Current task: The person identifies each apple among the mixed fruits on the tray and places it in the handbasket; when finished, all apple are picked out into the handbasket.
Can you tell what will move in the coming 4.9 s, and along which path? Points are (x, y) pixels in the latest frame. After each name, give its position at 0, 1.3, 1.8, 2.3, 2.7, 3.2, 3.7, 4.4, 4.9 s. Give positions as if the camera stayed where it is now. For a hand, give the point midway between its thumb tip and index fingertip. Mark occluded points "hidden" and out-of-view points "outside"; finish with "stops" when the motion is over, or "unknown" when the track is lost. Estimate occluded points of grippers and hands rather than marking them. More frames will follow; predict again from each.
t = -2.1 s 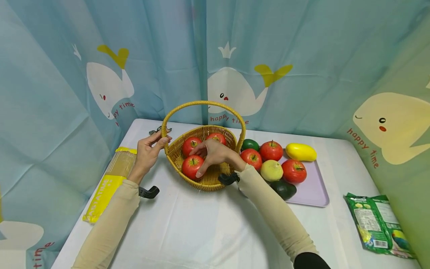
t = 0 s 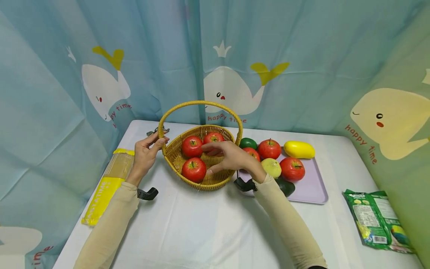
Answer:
red apple: (292, 170) (292, 170) (292, 170) (292, 168) (292, 168) (292, 168) (293, 168) (293, 160) (277, 158)
right hand: (212, 161) (281, 157) (298, 164) (304, 166) (304, 166) (303, 166) (303, 165) (303, 157) (287, 154)

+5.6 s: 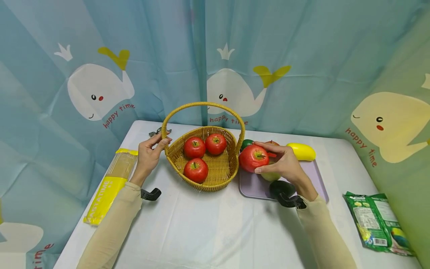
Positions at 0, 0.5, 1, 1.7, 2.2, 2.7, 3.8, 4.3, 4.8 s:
red apple: (254, 158) (242, 159) (231, 162) (222, 162) (218, 164) (218, 167) (217, 170) stops
right hand: (264, 156) (251, 159) (239, 161) (228, 161) (224, 162) (223, 166) (222, 170) (223, 168) (238, 165)

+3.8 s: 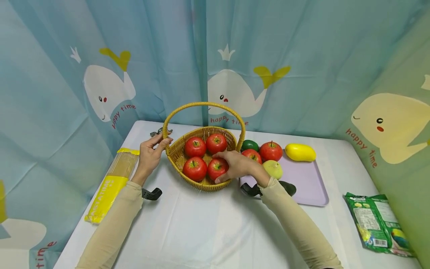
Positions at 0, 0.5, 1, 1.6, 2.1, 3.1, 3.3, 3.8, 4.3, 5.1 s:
red apple: (247, 160) (247, 160) (247, 160) (247, 160) (250, 159) (250, 160) (251, 160) (254, 160) (254, 163) (237, 167)
right hand: (222, 169) (223, 168) (238, 164) (257, 158) (255, 160) (254, 162) (255, 162) (258, 160) (260, 164) (241, 167)

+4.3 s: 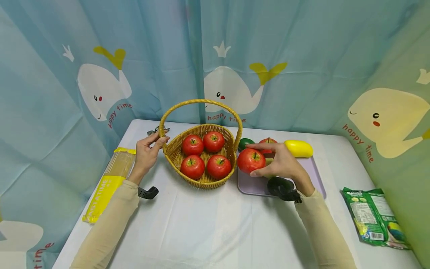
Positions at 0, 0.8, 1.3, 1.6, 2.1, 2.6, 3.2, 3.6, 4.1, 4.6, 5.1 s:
red apple: (251, 161) (234, 164) (220, 159) (212, 154) (201, 148) (191, 144) (183, 145) (178, 149) (177, 151) stops
right hand: (257, 161) (239, 164) (225, 157) (217, 152) (206, 146) (196, 143) (187, 143) (182, 147) (182, 151) stops

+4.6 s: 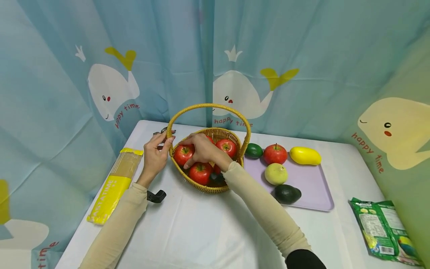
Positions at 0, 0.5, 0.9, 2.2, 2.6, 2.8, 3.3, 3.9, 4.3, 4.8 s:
right hand: (189, 155) (189, 156) (193, 155) (281, 149) (291, 141) (290, 144) (285, 148) (283, 151) (284, 151) (287, 147)

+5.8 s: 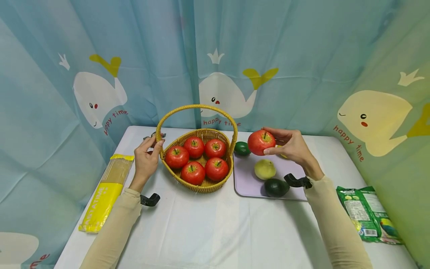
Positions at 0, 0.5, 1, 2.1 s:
red apple: (261, 143) (253, 146) (241, 150) (211, 150)
right hand: (272, 140) (264, 144) (252, 148) (218, 147)

